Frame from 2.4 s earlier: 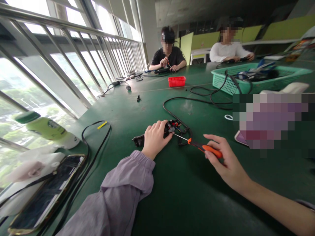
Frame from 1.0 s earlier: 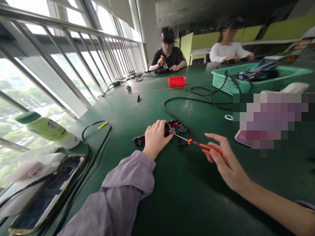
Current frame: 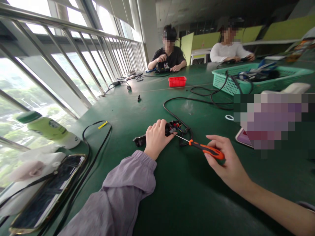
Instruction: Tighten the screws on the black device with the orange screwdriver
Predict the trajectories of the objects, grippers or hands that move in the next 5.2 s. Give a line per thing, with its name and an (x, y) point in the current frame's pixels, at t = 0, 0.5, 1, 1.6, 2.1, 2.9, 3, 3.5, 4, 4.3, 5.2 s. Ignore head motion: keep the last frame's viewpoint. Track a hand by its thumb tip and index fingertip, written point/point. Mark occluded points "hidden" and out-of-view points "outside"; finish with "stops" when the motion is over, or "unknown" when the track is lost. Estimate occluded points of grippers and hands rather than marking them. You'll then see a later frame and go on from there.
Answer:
right hand: (206, 152)/(205, 139) (207, 152)/(206, 137) (208, 150)/(203, 139) (205, 154)/(206, 140) (206, 154)/(203, 143) (206, 152)/(202, 142) (209, 151)/(201, 143) (209, 150)/(202, 140) (207, 149)/(204, 137) (207, 147)/(199, 140) (204, 150)/(197, 145)

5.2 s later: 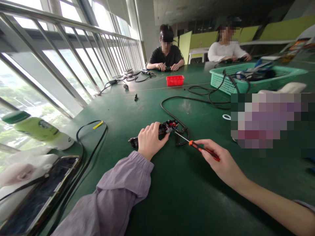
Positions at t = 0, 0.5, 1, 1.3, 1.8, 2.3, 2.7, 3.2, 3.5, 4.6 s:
orange and black screwdriver: (198, 146) (197, 145) (200, 143) (202, 142) (202, 141) (201, 143) (200, 145) stops
right hand: (201, 150)/(194, 145) (200, 150)/(194, 146) (204, 147)/(205, 139) (213, 143)/(207, 137) (208, 146)/(208, 136) (209, 145)/(205, 140) (209, 145)/(204, 140) (207, 146)/(203, 140) (206, 146)/(201, 139) (202, 149)/(199, 141)

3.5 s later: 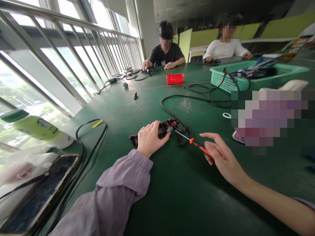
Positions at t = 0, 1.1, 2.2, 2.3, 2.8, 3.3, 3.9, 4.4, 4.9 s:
orange and black screwdriver: (199, 146) (199, 144) (201, 140) stops
right hand: (205, 145)/(201, 138) (202, 147)/(199, 140) (210, 143)/(209, 134) (209, 144)/(208, 134) (210, 141)/(205, 137) (208, 144)/(206, 136) (207, 144)/(205, 136) (208, 142)/(205, 138) (207, 145)/(207, 135)

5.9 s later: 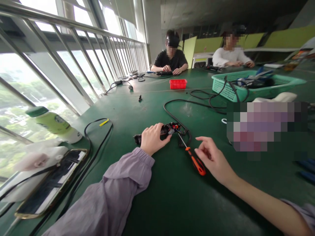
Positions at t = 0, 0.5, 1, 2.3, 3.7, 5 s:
orange and black screwdriver: (193, 157) (188, 165) (185, 168) (201, 140) (198, 141) (195, 149)
black corded device: (157, 133) (154, 136) (109, 141) (164, 127) (162, 128) (158, 128)
left hand: (169, 135)/(163, 128) (159, 138)/(159, 127) (116, 139)/(113, 133) (168, 131)/(168, 123) (163, 146)/(165, 144) (159, 135)/(165, 135)
right hand: (196, 150)/(194, 142) (193, 181)/(188, 176) (193, 183)/(185, 178) (201, 147)/(197, 141) (196, 152)/(194, 142) (197, 156)/(193, 151)

